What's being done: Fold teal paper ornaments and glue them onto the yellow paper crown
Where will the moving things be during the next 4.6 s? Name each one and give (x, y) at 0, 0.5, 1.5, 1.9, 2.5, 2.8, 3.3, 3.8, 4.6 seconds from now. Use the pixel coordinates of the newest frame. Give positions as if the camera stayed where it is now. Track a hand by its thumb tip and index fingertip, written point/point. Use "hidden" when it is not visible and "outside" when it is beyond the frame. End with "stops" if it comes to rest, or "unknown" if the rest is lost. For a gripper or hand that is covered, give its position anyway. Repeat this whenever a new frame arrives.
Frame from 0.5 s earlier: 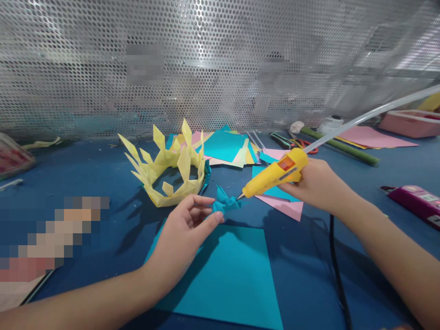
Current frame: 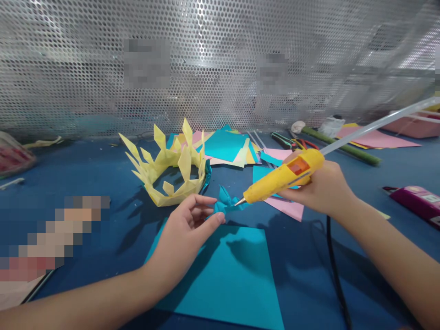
yellow hot glue gun: (289, 174) (289, 175) (288, 154) (289, 170) (292, 178) stops
right hand: (276, 178)/(284, 176) (275, 178)/(280, 176) (270, 168)/(283, 171) (275, 183)/(282, 179) (272, 185)/(279, 177) (272, 185)/(278, 178) (274, 183)/(277, 175) (276, 181)/(279, 176) (278, 180)/(280, 175)

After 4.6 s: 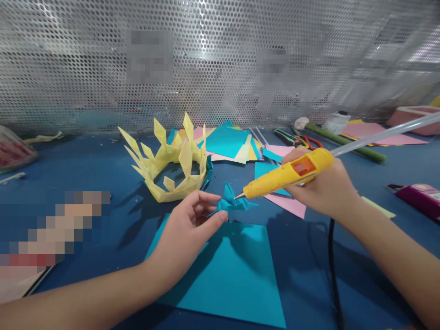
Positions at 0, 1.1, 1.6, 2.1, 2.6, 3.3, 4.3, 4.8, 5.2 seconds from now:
yellow hot glue gun: (294, 172) (292, 169) (292, 169) (292, 168) (290, 153) hidden (315, 171) stops
folded teal paper ornament: (232, 201) (233, 201) (233, 202) (233, 204) (236, 204) (235, 202) (248, 190) (246, 186) (249, 185)
left hand: (228, 210)/(218, 204) (230, 211)/(221, 205) (229, 211)/(222, 205) (230, 212)/(223, 204) (230, 211)/(224, 205) (221, 204)/(220, 198) (213, 202)/(218, 183) (169, 189)/(169, 178) (181, 200)/(180, 190)
right hand: (281, 176)/(284, 171) (281, 174)/(280, 168) (279, 173)/(280, 166) (281, 171)/(279, 164) (284, 163)/(288, 163) unknown

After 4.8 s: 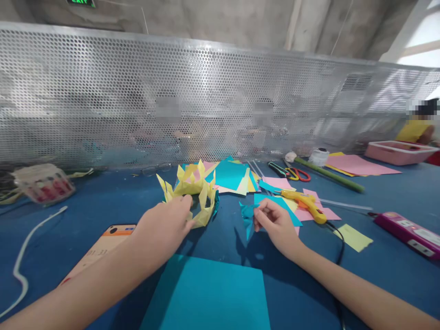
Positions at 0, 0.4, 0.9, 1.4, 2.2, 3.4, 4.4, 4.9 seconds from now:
folded teal paper ornament: (248, 216) (251, 216) (246, 263) (229, 253) (226, 255) (225, 254) (224, 240) (226, 242)
yellow paper crown: (190, 193) (190, 197) (195, 225) (196, 227) (199, 228) (197, 227) (200, 214) (208, 207)
left hand: (193, 220)/(191, 211) (201, 228)/(197, 220) (212, 276)/(219, 249) unknown
right hand: (250, 209)/(246, 201) (252, 215)/(250, 213) (252, 259)/(257, 275) (234, 255)/(239, 268) (231, 256)/(236, 268) (230, 253)/(229, 262) (230, 255)/(229, 251) (230, 253)/(239, 279)

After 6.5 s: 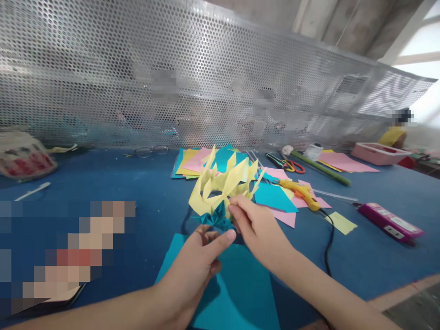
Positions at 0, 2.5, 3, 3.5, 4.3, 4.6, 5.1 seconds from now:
folded teal paper ornament: (216, 219) (247, 300) (244, 307) (242, 297) (240, 283) stops
yellow paper crown: (221, 190) (237, 238) (234, 242) (232, 237) (229, 231) stops
left hand: (237, 229)/(216, 236) (260, 290)/(268, 271) (244, 296)/(254, 293) (247, 281)/(257, 265) (252, 270)/(256, 260) (251, 268)/(256, 262) (253, 271)/(259, 251)

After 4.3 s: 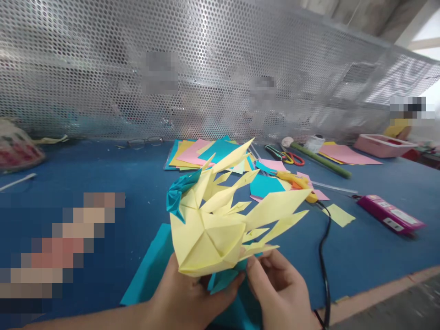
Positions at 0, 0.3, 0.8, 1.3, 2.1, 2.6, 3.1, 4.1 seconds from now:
folded teal paper ornament: (225, 277) (225, 276) (225, 278) (221, 277) (226, 201) (226, 201) (226, 200) hidden
yellow paper crown: (217, 223) (217, 223) (218, 224) (221, 221) (199, 185) stops
large teal paper sheet: (189, 280) (189, 280) (189, 280) (189, 280) (189, 280) (213, 270) (210, 275) (203, 287)
left hand: (238, 263)/(242, 253) (236, 262)/(242, 256) (239, 265)/(247, 244) (237, 258)/(248, 244) (231, 242)/(228, 224) (205, 248)/(211, 243) (200, 212)/(199, 179) (193, 209)/(194, 200)
right hand: (244, 250)/(247, 266) (246, 251)/(247, 266) (248, 253)/(247, 266) (252, 251)/(249, 254) (236, 265)/(229, 271) (237, 302)/(225, 263) unknown

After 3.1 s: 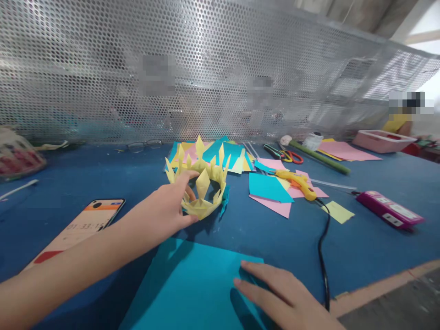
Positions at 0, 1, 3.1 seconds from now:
yellow paper crown: (198, 186) (197, 184) (198, 174)
large teal paper sheet: (211, 275) (204, 286) (201, 255)
left hand: (199, 212)/(197, 180) (192, 210)/(193, 201) (198, 218)/(204, 211)

